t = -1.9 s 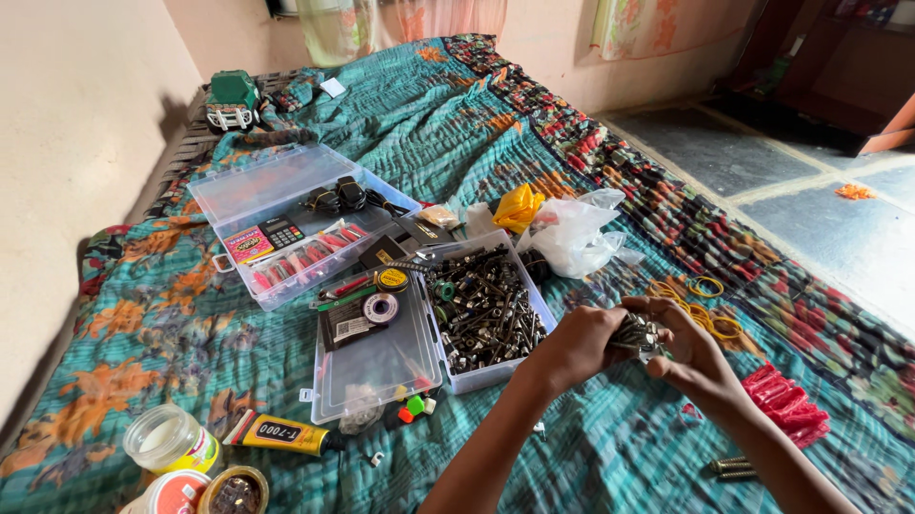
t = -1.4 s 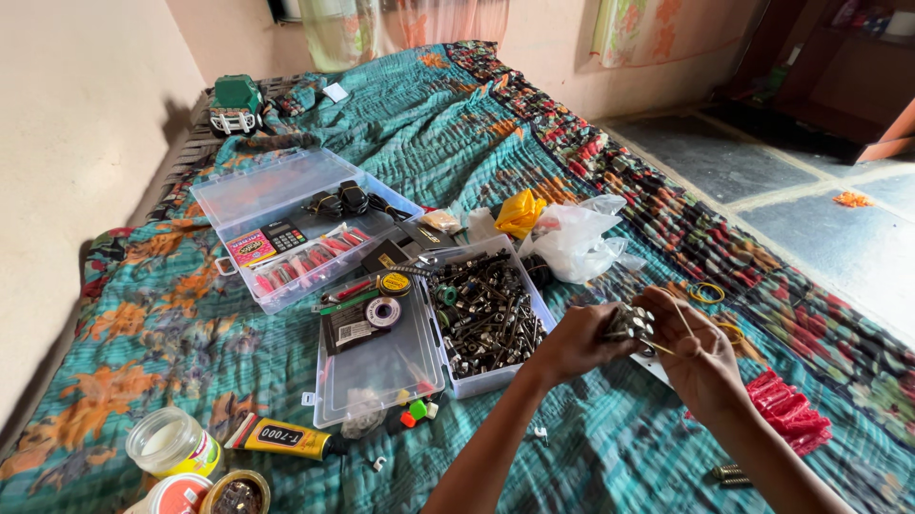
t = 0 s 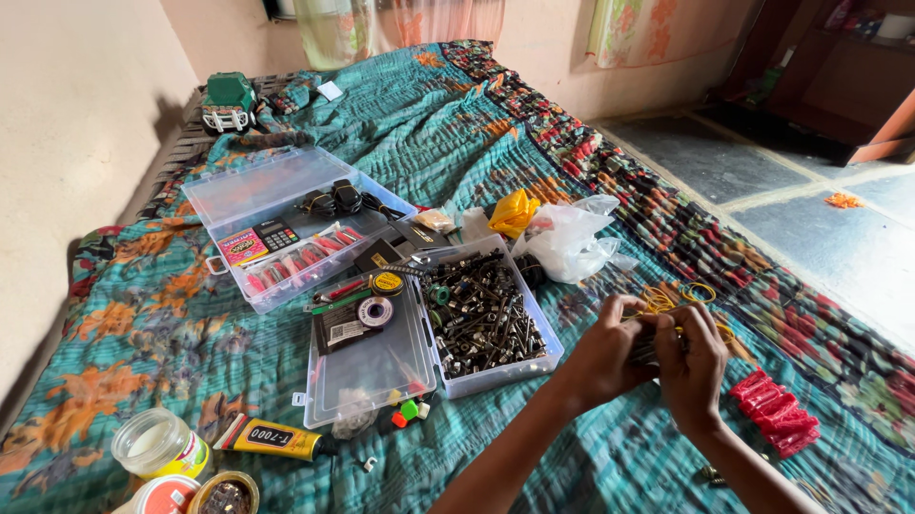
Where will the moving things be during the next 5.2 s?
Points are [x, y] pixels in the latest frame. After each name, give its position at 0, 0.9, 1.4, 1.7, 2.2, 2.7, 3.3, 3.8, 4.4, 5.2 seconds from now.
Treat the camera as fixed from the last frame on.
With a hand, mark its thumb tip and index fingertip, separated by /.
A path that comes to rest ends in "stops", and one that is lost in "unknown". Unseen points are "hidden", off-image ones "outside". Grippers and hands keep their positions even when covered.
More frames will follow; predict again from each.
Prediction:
bundle of silver screws: [646, 348] [637, 352] [628, 359] [600, 355] [587, 362] [592, 364] [629, 372] [625, 350] [627, 336] [636, 333]
yellow rubber band: hidden hidden hidden [624, 347] [603, 355] hidden hidden hidden [705, 344] [670, 337]
left hand: [658, 373]/[655, 328] [634, 316]/[622, 335] [628, 320]/[632, 335] [608, 312]/[611, 334] [598, 318]/[602, 340] [602, 326]/[603, 343] [628, 317]/[632, 354] [613, 299]/[630, 331] [596, 288]/[618, 315] [607, 302]/[621, 318]
right hand: [664, 316]/[662, 322] [663, 329]/[638, 327] [674, 327]/[664, 324] [645, 350]/[635, 341] [612, 369]/[608, 355] [625, 366]/[616, 354] [635, 342]/[637, 331] [654, 346]/[658, 356] [762, 326]/[731, 274] [770, 347]/[756, 373]

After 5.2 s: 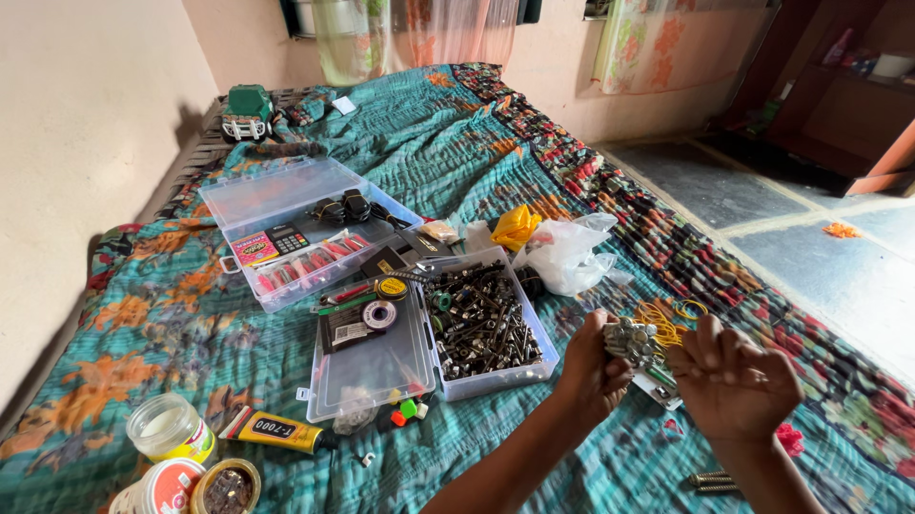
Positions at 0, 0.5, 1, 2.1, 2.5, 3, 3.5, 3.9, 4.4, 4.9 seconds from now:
bundle of silver screws: [629, 343] [612, 332] [623, 346] [629, 357] [628, 357] [611, 350] [607, 350] [618, 356] [601, 396] [597, 403]
yellow rubber band: [661, 347] [648, 336] [640, 331] hidden hidden hidden hidden hidden hidden hidden
left hand: [602, 313]/[614, 328] [561, 298]/[587, 315] [599, 309]/[594, 323] [597, 316]/[617, 334] [600, 321]/[613, 340] [587, 308]/[605, 339] [593, 304]/[600, 314] [608, 316]/[606, 325] [581, 408]/[579, 394] [576, 393]/[582, 391]
right hand: [754, 358]/[741, 383] [638, 362]/[637, 298] [650, 347]/[621, 315] [664, 345]/[640, 340] [655, 337]/[635, 312] [633, 345]/[612, 326] [631, 348]/[611, 333] [647, 338]/[614, 328] [610, 380]/[588, 384] [628, 407]/[603, 366]

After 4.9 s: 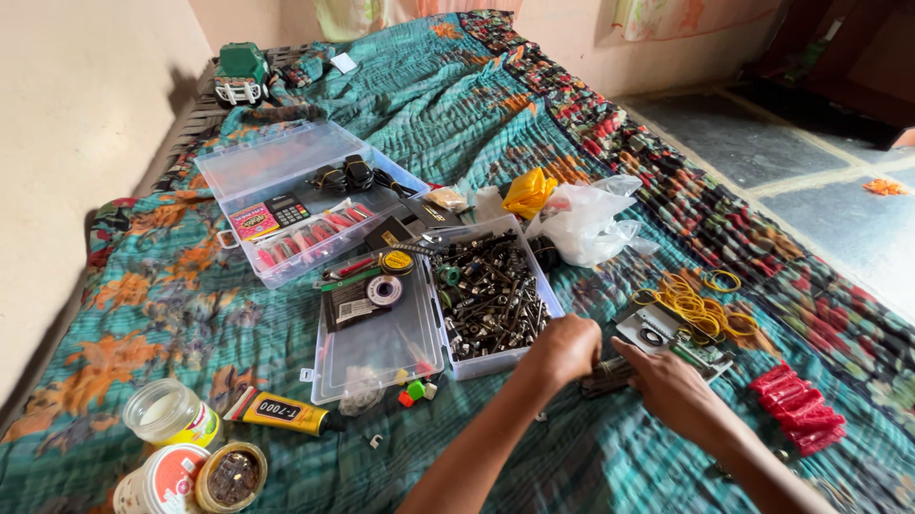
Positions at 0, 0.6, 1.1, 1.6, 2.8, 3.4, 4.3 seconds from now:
bundle of silver screws: [609, 376] [590, 369] [571, 363] stops
bunch of long dark screws: hidden hidden hidden hidden [484, 249] [484, 247] [464, 242]
left hand: [587, 364]/[594, 362] [482, 300]/[480, 292] [447, 282]/[454, 281] [472, 285]/[474, 276] [478, 271]/[475, 264] [483, 270]/[481, 263] [463, 257]/[458, 253]
right hand: [641, 380]/[616, 338] [543, 328]/[541, 320] [487, 302]/[476, 272] [510, 300]/[505, 301] [495, 256]/[490, 230] [495, 249]/[495, 231] [509, 278]/[509, 272]

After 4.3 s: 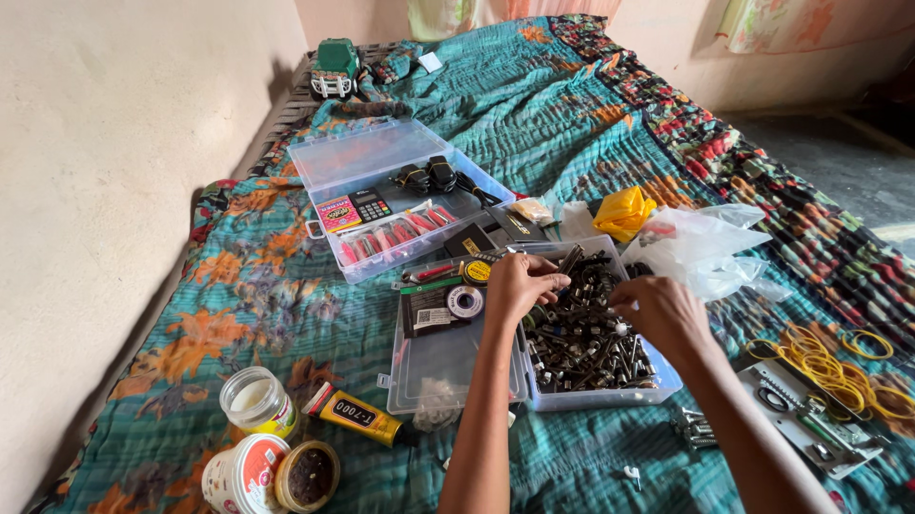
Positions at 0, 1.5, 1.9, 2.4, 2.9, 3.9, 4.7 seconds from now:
bunch of long dark screws: [568, 263] [577, 267] [581, 270] [572, 266] [572, 268] [570, 267] [605, 300]
left hand: [566, 279]/[558, 274] [575, 286]/[568, 284] [577, 289]/[569, 286] [570, 284]/[563, 282] [570, 285]/[564, 282] [568, 287]/[559, 281] [593, 320]/[589, 312]
right hand: [614, 308]/[615, 301] [697, 301]/[690, 297] [647, 287]/[651, 282] [607, 310]/[614, 301] [599, 316]/[594, 297] [586, 313]/[575, 303] [698, 402]/[686, 377]

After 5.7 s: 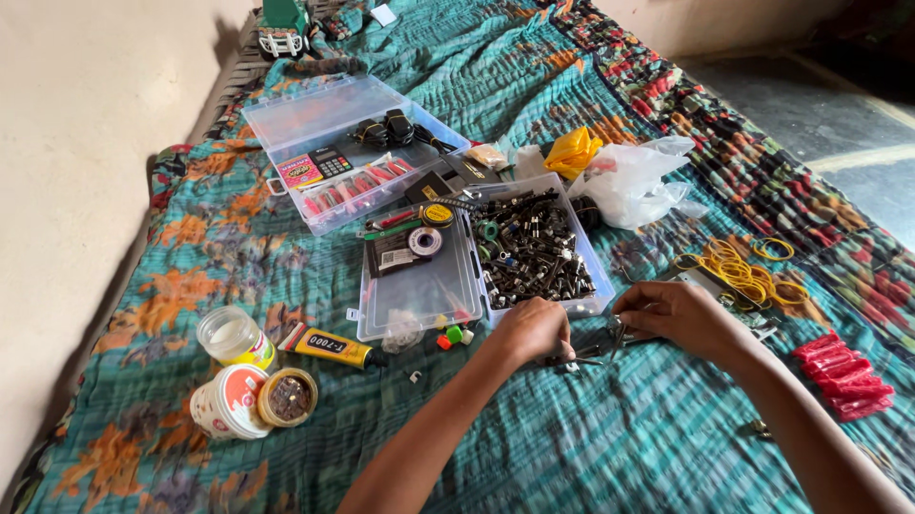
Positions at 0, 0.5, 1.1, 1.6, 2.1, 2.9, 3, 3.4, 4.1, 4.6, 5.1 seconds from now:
bunch of long dark screws: [593, 347] [592, 345] [583, 347] [579, 346] [575, 348] stops
left hand: [571, 360]/[563, 348] [562, 365]/[563, 351] [557, 335]/[571, 332] [560, 336]/[570, 329] [548, 332]/[563, 323] [571, 337]/[578, 325] [571, 346]/[574, 332] [560, 333]/[572, 333] [554, 325]/[562, 326] [545, 334]/[550, 333] [543, 329]/[549, 330]
right hand: [625, 319]/[617, 313] [619, 311]/[614, 307] [615, 316]/[607, 313] [601, 330]/[594, 310] [594, 339]/[577, 314] [592, 358]/[583, 337] [593, 359]/[584, 336] [593, 356]/[583, 333] [593, 355]/[585, 332] [592, 356]/[576, 336] [587, 355]/[576, 337]

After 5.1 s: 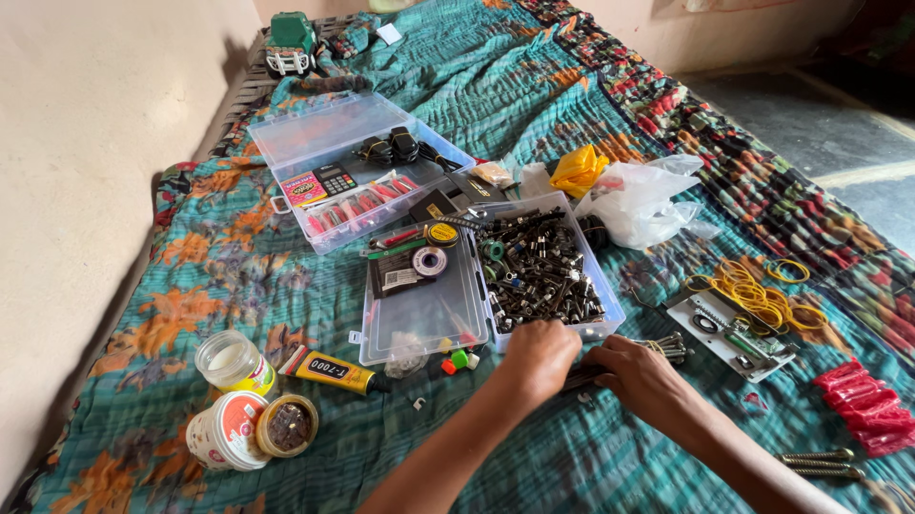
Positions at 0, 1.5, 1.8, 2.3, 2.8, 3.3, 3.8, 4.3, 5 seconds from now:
small bunch of long dark screws: hidden hidden hidden hidden [582, 277] [626, 338] [630, 346] [626, 349] [600, 338]
left hand: [553, 355]/[558, 356] [529, 297]/[524, 310] [522, 299]/[512, 279] [502, 291]/[513, 288] [519, 291]/[515, 285] [561, 367]/[558, 353] [573, 366]/[567, 371] [579, 377]/[569, 363] [601, 360]/[600, 336]
right hand: [598, 383]/[587, 364] [577, 270]/[579, 261] [552, 276]/[549, 266] [548, 282]/[547, 271] [574, 281]/[588, 274] [619, 343]/[614, 315] [617, 345]/[610, 323] [614, 354]/[607, 329] [617, 334]/[609, 324]

